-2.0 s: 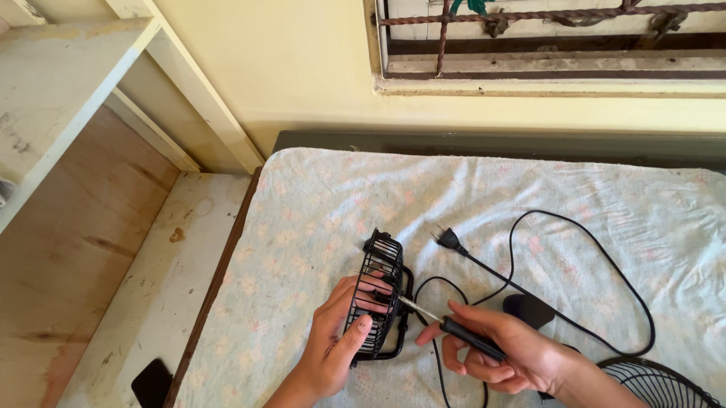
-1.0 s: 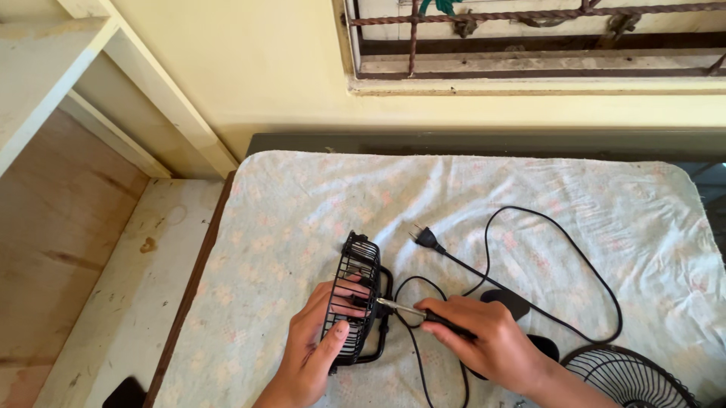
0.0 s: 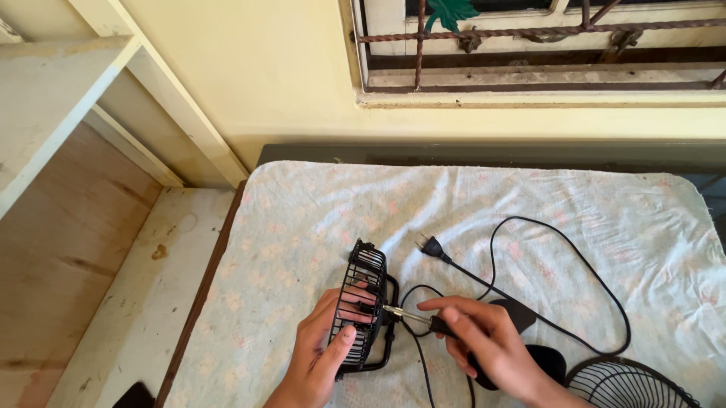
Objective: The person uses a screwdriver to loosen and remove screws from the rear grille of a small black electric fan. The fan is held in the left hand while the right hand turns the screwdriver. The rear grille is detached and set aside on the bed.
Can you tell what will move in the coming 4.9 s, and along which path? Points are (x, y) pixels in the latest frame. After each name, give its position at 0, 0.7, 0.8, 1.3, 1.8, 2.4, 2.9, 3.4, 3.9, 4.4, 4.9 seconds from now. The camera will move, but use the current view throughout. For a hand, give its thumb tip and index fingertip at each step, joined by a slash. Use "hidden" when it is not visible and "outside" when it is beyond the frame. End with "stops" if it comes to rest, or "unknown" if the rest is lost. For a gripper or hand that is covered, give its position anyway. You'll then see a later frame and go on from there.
small black fan body with rear grille and stand: (364, 307) (364, 308) (364, 307) (364, 306) (365, 306) (377, 322) (365, 315) (345, 305) stops
black-handled screwdriver: (437, 325) (438, 337) (438, 336) (432, 335) (436, 323) (447, 348) (431, 330) (416, 326) (419, 322) (423, 328) (427, 332)
left hand: (354, 324)/(369, 322) (353, 325)/(368, 323) (353, 326)/(368, 324) (352, 327)/(366, 321) (354, 325)/(370, 319) (357, 341)/(377, 330) (350, 326)/(367, 316) (334, 327)/(352, 315) (335, 327)/(352, 315) (338, 331)/(357, 321) (340, 330)/(358, 321)
right hand: (445, 310)/(421, 307) (452, 291)/(402, 339) (447, 297)/(404, 345) (433, 334)/(411, 345) (439, 336)/(424, 308) (463, 382)/(440, 327) (441, 323)/(427, 315) (420, 309)/(407, 347) (418, 329)/(410, 322) (419, 337)/(416, 310) (439, 301)/(416, 350)

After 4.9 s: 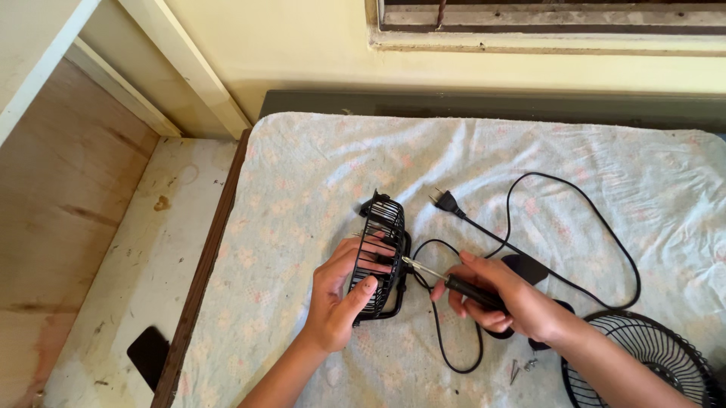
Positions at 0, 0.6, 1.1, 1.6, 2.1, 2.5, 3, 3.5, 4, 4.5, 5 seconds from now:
right hand: (468, 253)/(442, 301) (461, 273)/(439, 290) (454, 287)/(444, 260) (456, 289)/(454, 257) (471, 253)/(433, 270) (459, 274)/(436, 294) (457, 283)/(445, 259) (456, 294)/(455, 251) (483, 236)/(430, 263) (460, 273)/(440, 295) (456, 288)/(450, 264)

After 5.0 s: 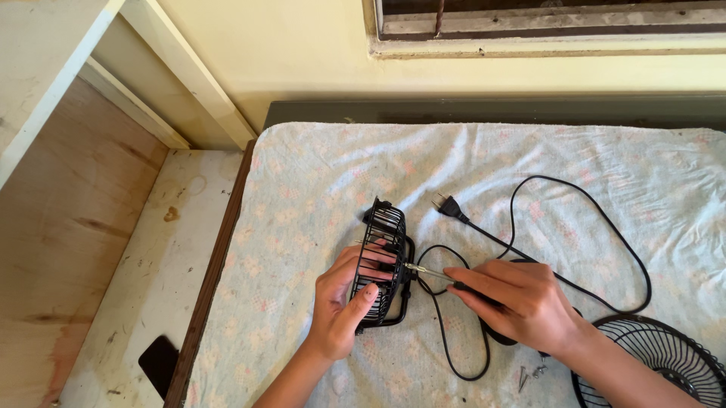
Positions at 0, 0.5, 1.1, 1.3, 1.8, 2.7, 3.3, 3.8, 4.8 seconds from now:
black-handled screwdriver: (457, 282) (460, 278) (456, 296) (456, 294) (457, 281) (457, 272) (472, 269) (457, 294) (504, 318)
right hand: (456, 291)/(450, 267) (461, 285)/(459, 259) (461, 272)/(435, 313) (460, 275)/(435, 304) (458, 290)/(447, 268) (456, 282)/(462, 260) (449, 275)/(455, 260) (422, 286)/(420, 260) (483, 339)/(472, 327)

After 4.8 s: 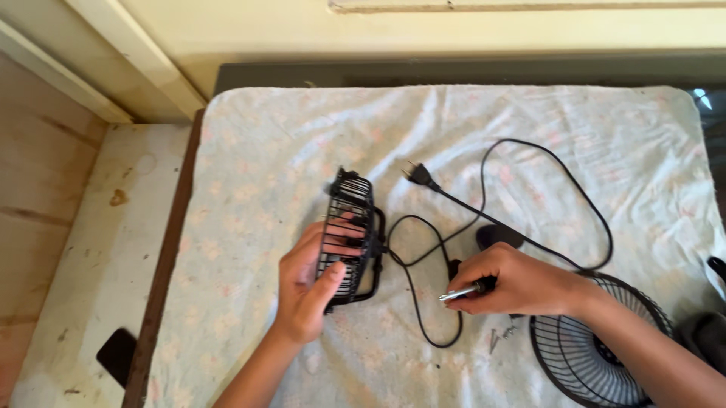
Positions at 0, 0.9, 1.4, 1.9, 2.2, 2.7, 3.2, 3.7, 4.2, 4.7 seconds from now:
black-handled screwdriver: (478, 287) (500, 314) (476, 274) (423, 275) (425, 262) (426, 267) (416, 269) (408, 277) (400, 277) (406, 283)
left hand: (344, 266)/(358, 252) (331, 263)/(347, 249) (336, 264)/(353, 252) (344, 266)/(344, 233) (334, 269)/(344, 248) (334, 280)/(341, 245) (334, 277)/(345, 249) (331, 278)/(343, 256) (328, 278)/(345, 249) (331, 279)/(340, 253)
right hand: (458, 309)/(446, 298) (501, 332)/(495, 327) (469, 292)/(449, 278) (422, 292)/(400, 275) (424, 277)/(408, 263) (423, 280)/(410, 267) (415, 272)/(395, 268) (402, 286)/(390, 272) (414, 294)/(380, 263) (412, 285)/(393, 279)

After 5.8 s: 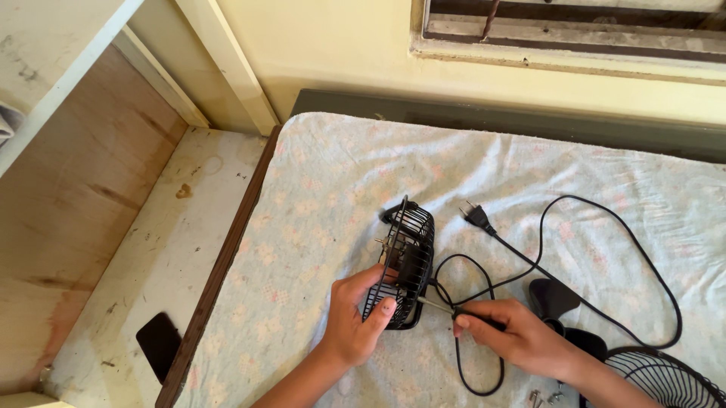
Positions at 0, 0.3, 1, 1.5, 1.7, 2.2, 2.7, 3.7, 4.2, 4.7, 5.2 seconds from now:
left hand: (394, 301)/(398, 285) (394, 300)/(398, 283) (393, 299)/(398, 283) (393, 299)/(397, 281) (391, 298)/(398, 278) (391, 296)/(399, 278) (394, 299)/(398, 283) (389, 307)/(390, 292) (404, 327)/(397, 306) (402, 329)/(397, 305) (393, 326)/(394, 306)
right hand: (459, 321)/(458, 338) (462, 332)/(463, 312) (472, 302)/(446, 328) (464, 303)/(444, 341) (463, 301)/(444, 339) (456, 317)/(440, 310) (455, 328)/(450, 303) (470, 301)/(453, 330) (467, 308)/(446, 323) (460, 331)/(452, 298) (455, 310)/(446, 322)

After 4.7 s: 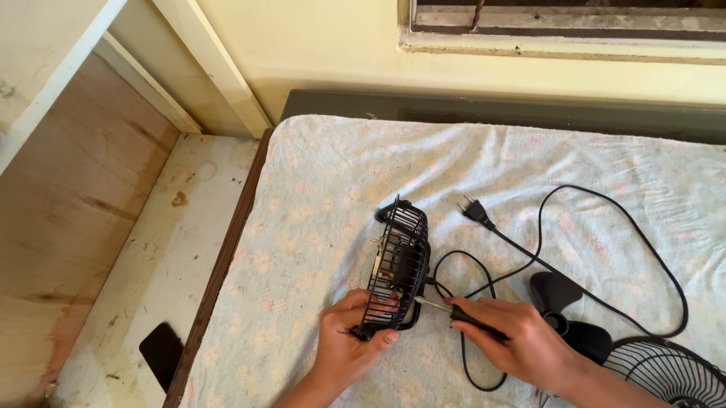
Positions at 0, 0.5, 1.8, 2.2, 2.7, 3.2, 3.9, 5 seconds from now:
left hand: (400, 333)/(394, 308) (390, 330)/(391, 309) (390, 327)/(393, 308) (389, 328)/(391, 310) (383, 326)/(386, 310) stops
right hand: (459, 331)/(450, 299) (454, 310)/(445, 322) (453, 322)/(455, 311) (455, 309)/(451, 333) (450, 325)/(460, 310) (445, 313)/(457, 314) (449, 312)/(439, 339) (463, 294)/(446, 343)

